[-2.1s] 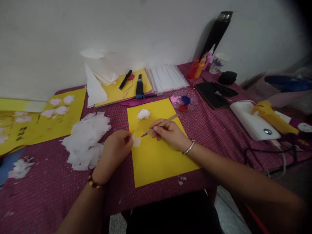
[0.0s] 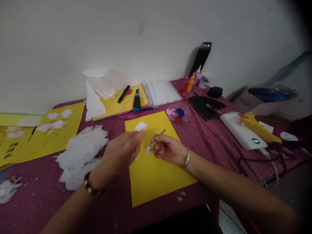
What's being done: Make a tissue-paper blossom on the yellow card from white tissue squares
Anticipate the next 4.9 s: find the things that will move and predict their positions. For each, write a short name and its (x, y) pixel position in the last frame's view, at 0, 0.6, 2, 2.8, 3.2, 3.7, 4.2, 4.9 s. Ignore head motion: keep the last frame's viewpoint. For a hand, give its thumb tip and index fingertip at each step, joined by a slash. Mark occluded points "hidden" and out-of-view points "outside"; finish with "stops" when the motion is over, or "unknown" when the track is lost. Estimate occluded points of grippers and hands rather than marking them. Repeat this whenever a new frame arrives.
thin wooden-handled brush: (157, 138) (159, 121) (159, 130) (158, 137) (158, 138) (161, 135) (160, 137) (162, 132)
white tissue square: (149, 150) (143, 129) hidden hidden hidden hidden hidden hidden
white tissue square: hidden (134, 154) (134, 154) (135, 148) (138, 148) (142, 148) (144, 150) (151, 144)
left hand: (136, 143)/(143, 133) (140, 126)/(141, 127) (136, 129)/(136, 127) (136, 151)/(135, 140) (137, 146)/(136, 139) (141, 148)/(137, 142) (144, 153)/(145, 152) (146, 134)/(144, 124)
right hand: (155, 138)/(153, 140) (150, 124)/(151, 125) (153, 131)/(154, 133) (150, 140)/(149, 140) (150, 141)/(148, 141) (151, 137)/(149, 141) (152, 138)/(151, 142) (157, 131)/(156, 136)

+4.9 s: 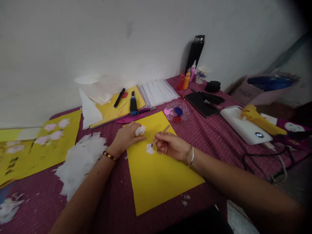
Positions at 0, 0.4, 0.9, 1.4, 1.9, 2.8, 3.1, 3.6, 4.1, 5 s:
thin wooden-handled brush: (160, 135) (163, 123) (151, 124) (143, 126) (159, 127) (160, 132) (161, 132) (160, 134) (166, 136) (162, 141)
white tissue square: (150, 149) (147, 132) (139, 133) hidden hidden hidden hidden hidden hidden hidden
white tissue square: hidden hidden hidden hidden hidden hidden (103, 147) (129, 160) (132, 142) (140, 145)
left hand: (145, 137)/(142, 128) (144, 127)/(140, 129) (142, 125)/(140, 126) (140, 127)/(139, 128) (134, 122)/(136, 122) (101, 139)/(99, 140) (105, 143)/(103, 146) (122, 164)/(126, 159) (131, 145)/(128, 145) (142, 146)/(139, 145)
right hand: (155, 134)/(155, 140) (155, 123)/(156, 126) (142, 128)/(142, 131) (137, 130)/(138, 132) (152, 127)/(156, 129) (152, 137)/(156, 139) (152, 136)/(155, 139) (152, 137)/(155, 140) (157, 137)/(152, 137) (152, 144)/(147, 144)

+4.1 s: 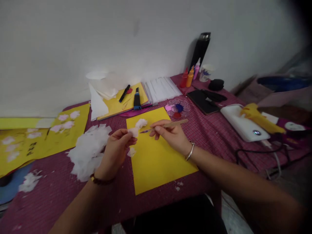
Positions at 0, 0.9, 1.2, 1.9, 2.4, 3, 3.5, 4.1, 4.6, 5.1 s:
thin wooden-handled brush: (164, 126) (161, 132) (160, 131) (159, 129) (159, 130) (161, 112) (153, 118) (144, 108) (159, 124) (162, 127)
white tissue square: (134, 132) (140, 135) (139, 136) (144, 142) (152, 140) (146, 122) (142, 124) hidden hidden hidden
white tissue square: (132, 152) (132, 152) (132, 152) (132, 152) (132, 152) (132, 152) (132, 152) (132, 152) (132, 152) (137, 140)
left hand: (133, 134)/(130, 134) (142, 135)/(140, 135) (135, 131)/(138, 135) (146, 145)/(145, 148) (141, 133)/(141, 127) (141, 122)/(140, 125) (140, 122)/(141, 125) (140, 122)/(141, 124) (132, 147)/(135, 138) (140, 140)/(137, 142)
right hand: (155, 126)/(152, 127) (151, 133)/(147, 133) (151, 132)/(148, 132) (151, 135)/(148, 135) (155, 131)/(154, 134) (150, 116)/(151, 118) (145, 122)/(144, 124) (140, 115)/(140, 118) (151, 129)/(151, 132) (151, 131)/(149, 131)

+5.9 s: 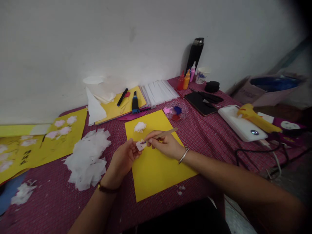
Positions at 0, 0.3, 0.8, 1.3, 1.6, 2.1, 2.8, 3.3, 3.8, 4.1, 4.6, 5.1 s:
thin wooden-handled brush: (159, 136) (159, 133) (159, 133) (160, 134) (160, 131) (164, 121) (160, 117) (156, 121) (154, 124) (159, 119) stops
white tissue square: (141, 145) (141, 142) (147, 144) (145, 144) (149, 137) (149, 126) (146, 124) (143, 127) (142, 127) hidden hidden hidden
left hand: (136, 140)/(140, 144) (142, 143)/(141, 143) (145, 150)/(147, 150) (146, 147)/(145, 148) (138, 136)/(141, 130) (139, 128)/(140, 130) (140, 130)/(141, 133) (139, 127)/(139, 129) (140, 125)/(140, 127) (140, 124)/(140, 126) (99, 142)/(99, 144) (107, 130)/(104, 131)
right hand: (149, 141)/(146, 141) (147, 139)/(147, 137) (150, 137)/(149, 137) (152, 135)/(152, 136) (157, 130)/(156, 130) (155, 123)/(156, 123) (153, 119)/(154, 120) (149, 124)/(150, 124) (148, 127)/(146, 128) (149, 121)/(150, 122) (152, 122)/(153, 123) (150, 123)/(152, 125)

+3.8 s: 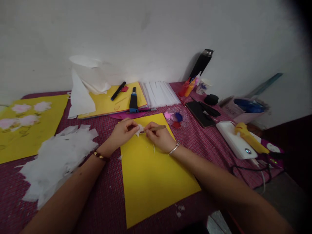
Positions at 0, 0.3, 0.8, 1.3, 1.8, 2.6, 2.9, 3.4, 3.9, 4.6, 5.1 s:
thin wooden-handled brush: (155, 129) (162, 125) (162, 127) (162, 127) (164, 136) (163, 138) (164, 137) (164, 135) (167, 127) (162, 127) (155, 130)
white tissue square: hidden hidden hidden hidden (129, 139) (137, 143) (142, 146) (143, 144) (153, 130) (145, 136) (142, 133)
left hand: (138, 127)/(137, 130) (138, 127)/(138, 129) (83, 144)/(81, 147) (94, 129)/(91, 130) (129, 137)/(124, 136) (135, 143)/(128, 141) (140, 151)/(142, 154) (143, 145)/(137, 146) (138, 133)/(142, 131) (137, 131)/(138, 133) (137, 130)/(138, 131)
right hand: (148, 131)/(145, 133) (151, 126)/(152, 127) (154, 127)/(155, 129) (153, 129)/(153, 131) (154, 138)/(149, 137) (152, 139)/(147, 140) (154, 136)/(148, 138) (157, 134)/(156, 134) (163, 124)/(163, 125) (152, 128)/(154, 131) (146, 132)/(146, 133)

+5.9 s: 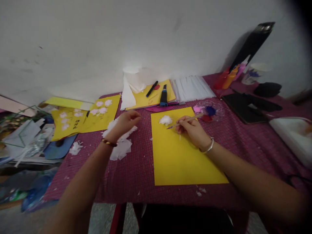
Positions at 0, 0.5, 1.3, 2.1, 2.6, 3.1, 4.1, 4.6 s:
thin wooden-handled brush: (184, 122) (185, 121) (186, 121) (190, 123) (180, 132) (185, 127) (184, 130) (183, 131)
white tissue square: hidden hidden (145, 128) (165, 133) (168, 136) (160, 130) stops
white tissue square: hidden hidden hidden hidden hidden (175, 134) (188, 160) (188, 160)
left hand: (141, 119)/(142, 120) (134, 127)/(136, 125) (144, 127)/(138, 129) (166, 134)/(161, 135) (170, 140)/(165, 143) (162, 131)/(156, 134) (158, 127)/(160, 131) (161, 131)/(158, 129)
right hand: (178, 121)/(179, 124) (178, 122)/(178, 124) (179, 121)/(179, 123) (182, 122)/(180, 124) (170, 136)/(172, 133) (176, 131)/(179, 129) (176, 129)/(169, 132) (176, 129)/(168, 132)

